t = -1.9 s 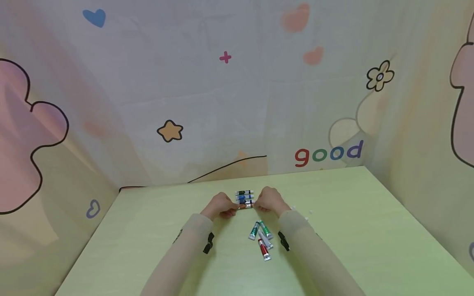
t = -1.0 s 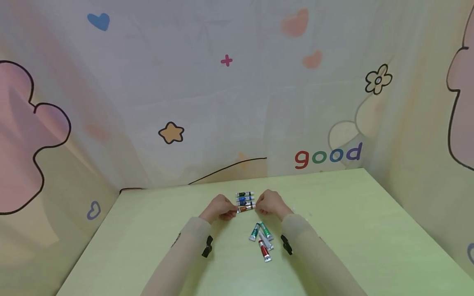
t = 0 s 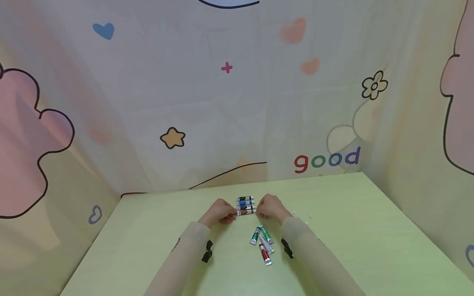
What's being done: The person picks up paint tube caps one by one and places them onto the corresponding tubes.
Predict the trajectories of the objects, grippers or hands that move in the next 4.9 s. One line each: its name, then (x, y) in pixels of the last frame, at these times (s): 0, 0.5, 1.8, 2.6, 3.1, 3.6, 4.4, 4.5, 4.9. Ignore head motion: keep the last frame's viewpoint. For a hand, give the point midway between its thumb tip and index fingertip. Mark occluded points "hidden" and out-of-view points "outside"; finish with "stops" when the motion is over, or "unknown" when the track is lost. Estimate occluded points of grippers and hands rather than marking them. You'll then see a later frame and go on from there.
dark green paint tube: (256, 236) (256, 236) (256, 233) (252, 238) (251, 237) (245, 214) (236, 178) (237, 176) (242, 178)
small white tube cap: hidden hidden hidden (299, 210) (299, 209) (296, 195) (288, 170) (286, 169) (280, 172)
left hand: (240, 208) (238, 207) (258, 231) (253, 235) (250, 234) (245, 212) (237, 179) stops
right hand: (258, 208) (266, 205) (296, 205) (296, 208) (296, 207) (295, 191) (287, 170) (287, 169) (282, 173)

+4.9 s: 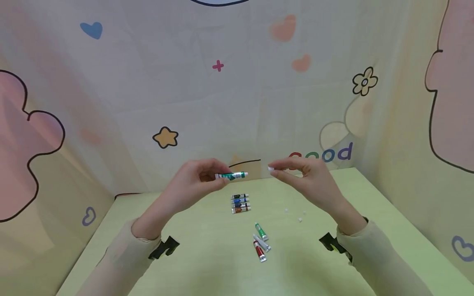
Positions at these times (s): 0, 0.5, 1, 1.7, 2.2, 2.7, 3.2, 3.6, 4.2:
dark green paint tube: (233, 176) (236, 184) (238, 189) (240, 189) (245, 190) (246, 190) (237, 187) (238, 190) (240, 190)
small white tube cap: (271, 169) (264, 181) (258, 189) (260, 188) (263, 188) (265, 188) (254, 187) (255, 190) (259, 189)
left hand: (232, 178) (235, 184) (238, 189) (242, 189) (244, 190) (247, 190) (239, 187) (240, 189) (242, 190)
right hand: (272, 170) (265, 180) (260, 188) (261, 187) (263, 187) (265, 187) (265, 187) (259, 191) (260, 189)

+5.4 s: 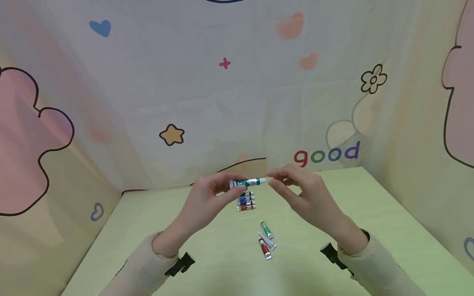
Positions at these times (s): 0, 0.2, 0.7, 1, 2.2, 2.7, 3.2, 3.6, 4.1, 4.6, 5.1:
dark green paint tube: (247, 183) (248, 183) (250, 185) (251, 180) (246, 177) (246, 192) (247, 204) (248, 210) stops
small white tube cap: (264, 180) (265, 182) (265, 183) (265, 179) (257, 176) (256, 190) (256, 203) (256, 209) stops
left hand: (248, 184) (248, 183) (251, 184) (251, 181) (239, 176) (240, 189) (241, 201) (242, 206) stops
right hand: (269, 180) (265, 185) (265, 185) (265, 181) (258, 175) (257, 188) (257, 199) (257, 204) stops

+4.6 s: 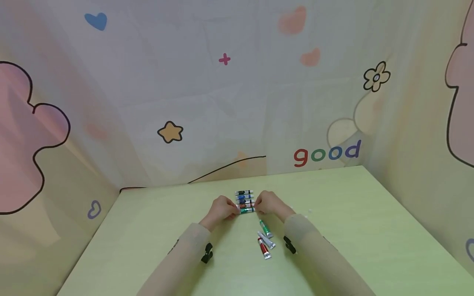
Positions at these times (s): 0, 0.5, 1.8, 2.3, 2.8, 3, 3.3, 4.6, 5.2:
light green paint tube: (266, 229) (266, 229) (266, 229) (266, 229) (266, 229) (268, 227) (272, 225) (273, 223) (248, 171)
small white tube cap: hidden hidden hidden hidden (292, 208) (292, 208) (293, 206) (291, 205) (296, 171)
left hand: (242, 207) (241, 206) (234, 211) (238, 217) (261, 221) (267, 222) (272, 223) (271, 218) (249, 173)
right hand: (257, 205) (255, 206) (269, 206) (284, 198) (296, 196) (294, 199) (292, 202) (290, 201) (293, 170)

